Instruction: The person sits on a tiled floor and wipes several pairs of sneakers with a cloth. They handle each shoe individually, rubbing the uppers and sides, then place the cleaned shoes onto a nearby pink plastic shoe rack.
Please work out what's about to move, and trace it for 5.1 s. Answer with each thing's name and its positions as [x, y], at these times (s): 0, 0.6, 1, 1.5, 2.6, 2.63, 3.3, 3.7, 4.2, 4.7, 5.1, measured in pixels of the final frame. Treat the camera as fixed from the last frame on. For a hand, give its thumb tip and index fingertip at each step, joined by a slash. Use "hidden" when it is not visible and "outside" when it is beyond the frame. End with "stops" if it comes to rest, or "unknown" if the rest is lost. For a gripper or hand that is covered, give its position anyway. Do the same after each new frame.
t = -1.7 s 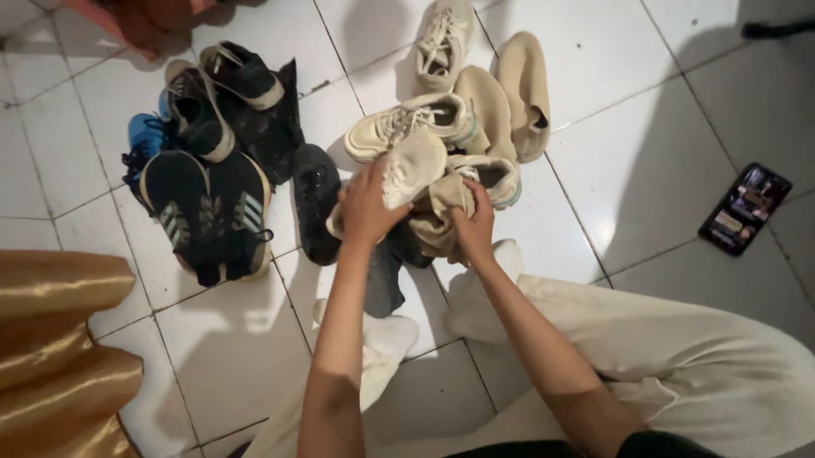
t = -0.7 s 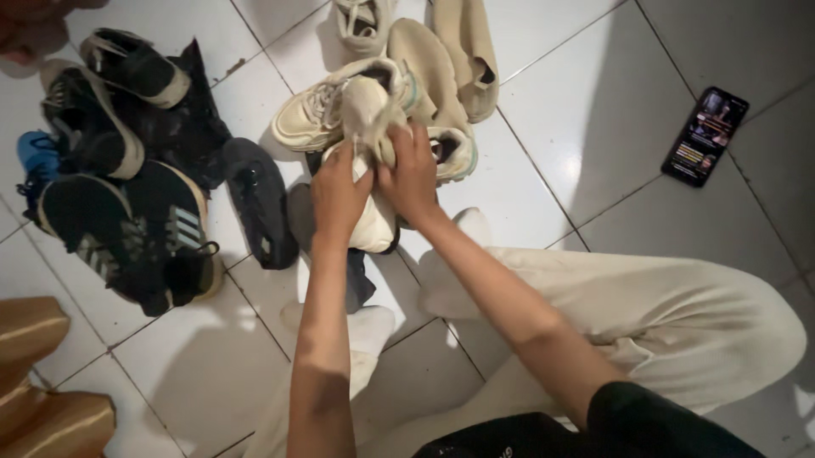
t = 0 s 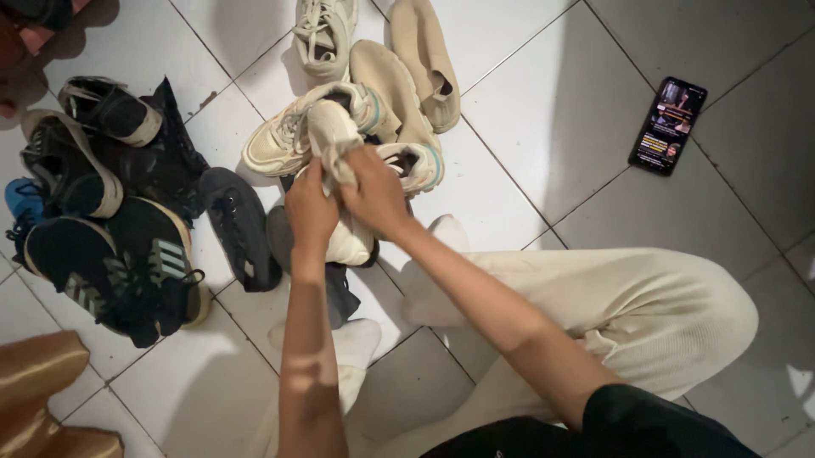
beige cloth: [341, 159] [317, 103] [322, 141] [348, 178] [335, 176] [336, 178] [309, 152] [308, 144] [349, 200] [307, 139] [310, 148]
cream lace-up sneaker: [339, 178] [325, 177] [321, 184] [321, 180] [307, 172] [309, 173] [313, 195] [306, 181] [312, 176] [310, 181] [311, 184]
left hand: [333, 180]/[322, 157] [340, 183]/[312, 163] [333, 179]/[307, 172] [327, 184]/[302, 178] [306, 186]/[295, 186] [306, 186]/[295, 187] [307, 187]/[293, 186] [305, 186]/[292, 187] [308, 191]/[293, 190] [327, 187]/[311, 179] [322, 185]/[307, 179]
right hand: [346, 183]/[343, 155] [311, 104]/[301, 71] [337, 140]/[331, 116] [352, 191]/[347, 173] [339, 198]/[333, 174] [341, 202]/[334, 180] [310, 125]/[305, 94] [328, 155]/[323, 132] [355, 213]/[351, 196] [308, 134]/[295, 114] [307, 128]/[295, 103]

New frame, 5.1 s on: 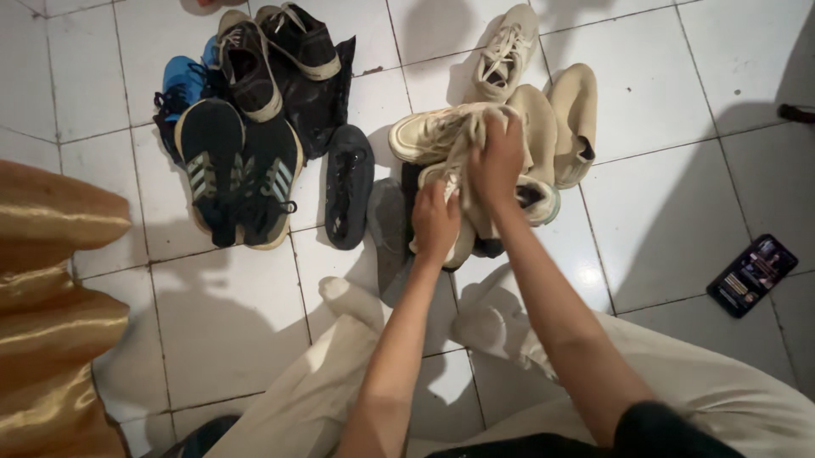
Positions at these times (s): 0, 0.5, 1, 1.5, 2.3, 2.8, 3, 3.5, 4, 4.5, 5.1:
beige cloth: [471, 159] [464, 219] [458, 253] [475, 292] [459, 236] [386, 237] [395, 250] [389, 197] [369, 210] [409, 202] [428, 213]
cream lace-up sneaker: [448, 188] [455, 183] [456, 189] [404, 187] [402, 189] [380, 195] [374, 195] [385, 225] [388, 227] [396, 243] [403, 256]
left hand: [456, 194]/[447, 182] [444, 194]/[433, 191] [443, 199]/[432, 195] [387, 204]/[378, 202] [371, 189]/[370, 178] [366, 204]/[352, 181] [364, 226]/[356, 191] [405, 240]/[370, 193] [390, 231]/[366, 200] [377, 253]/[377, 218] [383, 251]/[398, 230]
right hand: [478, 143]/[485, 119] [466, 224]/[470, 214] [461, 257]/[466, 245] [477, 258]/[463, 252] [439, 220]/[451, 190] [391, 260]/[383, 232] [398, 233]/[401, 215] [384, 170]/[382, 148] [371, 220]/[384, 209] [371, 139]/[371, 140] [415, 167]/[412, 153]

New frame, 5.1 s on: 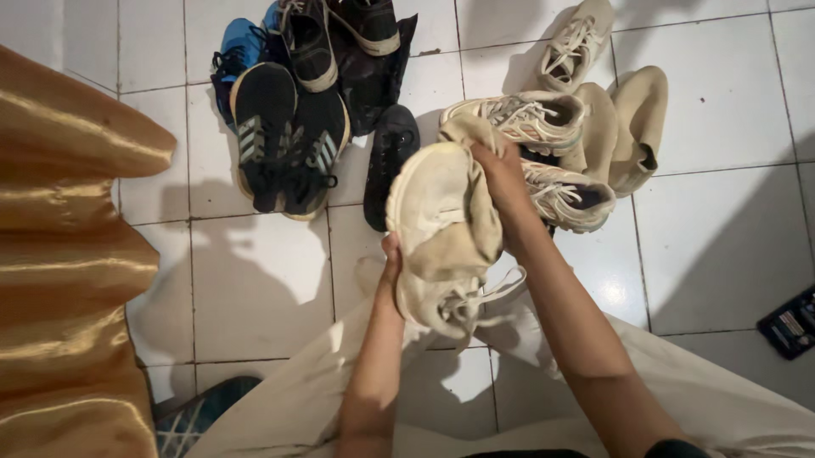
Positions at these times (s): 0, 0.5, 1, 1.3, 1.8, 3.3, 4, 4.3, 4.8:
beige cloth: [476, 197] [477, 157] [434, 159] [433, 190] [501, 192] [529, 151] [531, 143] stops
cream lace-up sneaker: [437, 239] [436, 202] [420, 171] [422, 181] [413, 191] [401, 153] [406, 158] [393, 158] [403, 172]
cream lace-up sneaker: [576, 45] [576, 45] [576, 45] [576, 45] [576, 45] [576, 45] [576, 49] [593, 49] [457, 163]
left hand: [419, 231]/[434, 213] [407, 205]/[420, 175] [389, 183]/[400, 157] [394, 187]/[401, 168] [386, 174]/[386, 173] [377, 188]/[374, 179] [386, 183]/[382, 169] [371, 184]/[366, 173] [387, 199]/[376, 173]
right hand: [472, 148]/[469, 134] [475, 106]/[484, 96] [434, 171]/[434, 153] [437, 213]/[433, 194] [506, 177]/[504, 170] [583, 89]/[600, 72] [599, 55]/[605, 58] [651, 28]/[652, 27] [496, 200]/[497, 193]

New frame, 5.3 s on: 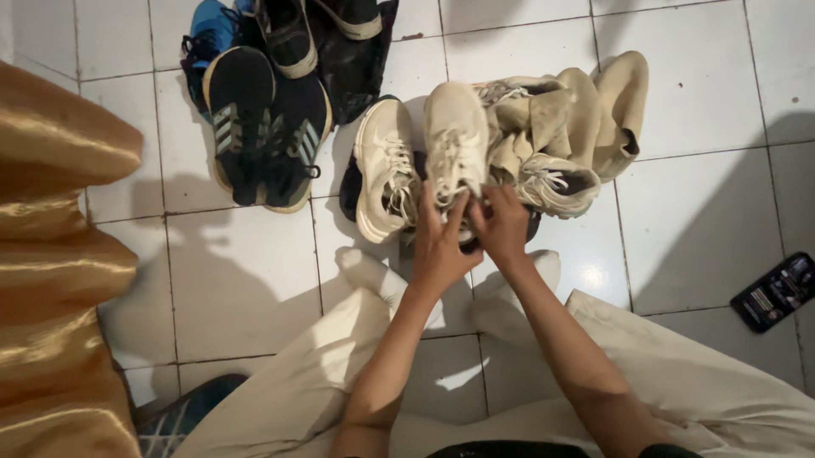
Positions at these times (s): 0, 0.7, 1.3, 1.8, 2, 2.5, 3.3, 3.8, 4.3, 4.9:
beige cloth: [526, 130] [516, 153] [500, 160] [493, 167] [493, 177] [485, 158] [470, 178] [468, 162] [481, 196] [481, 198]
cream lace-up sneaker: [456, 150] [440, 168] [437, 164] [434, 155] [435, 152] [432, 164] [442, 152] [443, 157] stops
left hand: [480, 244]/[462, 192] [452, 222]/[424, 220] [438, 211]/[409, 186] [432, 196]/[413, 193] [432, 197]/[416, 187] [439, 195]/[425, 193] [449, 206]/[437, 201] [453, 201]/[441, 200] [447, 202]/[439, 204] [443, 203]/[436, 206]
right hand: [476, 200]/[482, 189] [520, 181]/[529, 176] [493, 129]/[499, 126] [442, 191]/[439, 172] [446, 203]/[445, 179] [432, 133]/[426, 118] [461, 186]/[464, 170] [465, 156]/[473, 155] [466, 201]/[473, 193] [468, 200]/[481, 201]

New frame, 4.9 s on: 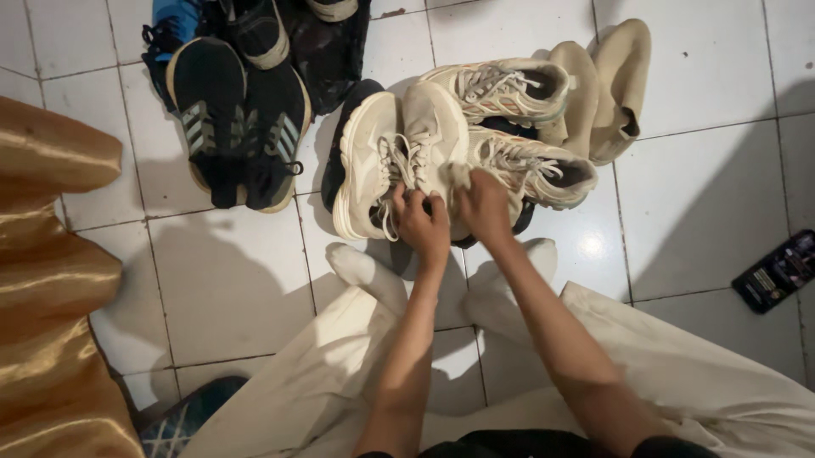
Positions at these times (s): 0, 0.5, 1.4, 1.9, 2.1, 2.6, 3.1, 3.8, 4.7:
beige cloth: [474, 186] [457, 144] [481, 207] [525, 178] [505, 169] [501, 198] [525, 166] [504, 164] [563, 189]
cream lace-up sneaker: [434, 150] [433, 153] [437, 152] [458, 130] [464, 125] [471, 119] [468, 107] [431, 142] [523, 126]
left hand: [434, 193]/[427, 197] [435, 192]/[429, 196] [439, 192]/[430, 190] [448, 160]/[441, 151] [454, 148]/[447, 141] [465, 143]/[457, 134] [501, 165]/[483, 159] [494, 155]/[478, 168] [496, 128]/[496, 129]
right hand: [460, 189]/[474, 189] [454, 141]/[460, 128] [471, 212]/[482, 211] [533, 148]/[535, 139] [498, 154]/[504, 143] [489, 206]/[499, 191] [527, 153]/[531, 149] [508, 142]/[513, 136] [526, 186]/[540, 159]

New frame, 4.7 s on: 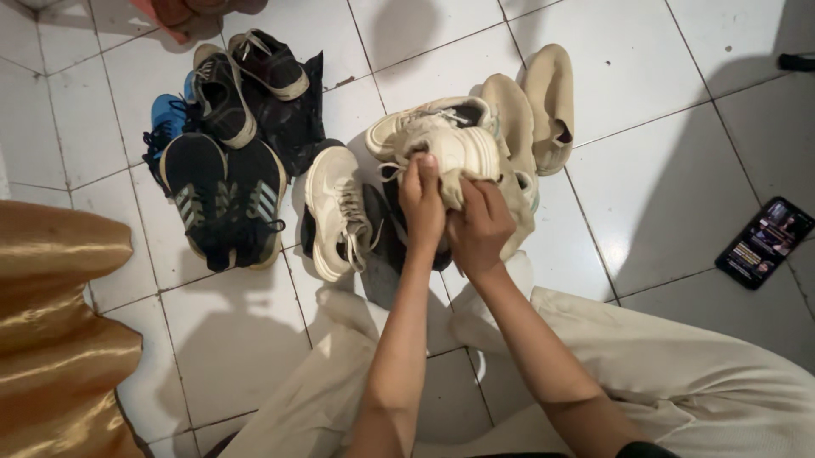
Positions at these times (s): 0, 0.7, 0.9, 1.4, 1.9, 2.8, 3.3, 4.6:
beige cloth: [490, 197] [472, 157] [466, 177] [460, 192] [452, 186] [442, 176] [478, 188] [433, 195]
cream lace-up sneaker: [452, 150] [435, 141] [441, 138] [406, 157] [397, 149] [421, 149] [434, 154] [408, 168]
left hand: [427, 156]/[432, 157] [428, 146]/[440, 144] [399, 147]/[413, 141] [379, 161]/[367, 141] [379, 164]/[366, 160] [396, 172]/[392, 139] [444, 190]/[408, 143] [397, 209]/[366, 158]
right hand: [461, 201]/[461, 176] [461, 156]/[460, 131] [458, 191]/[450, 171] [436, 204]/[434, 188] [411, 193]/[405, 172] [412, 185]/[410, 164] [478, 194]/[478, 184] [411, 205]/[406, 179]

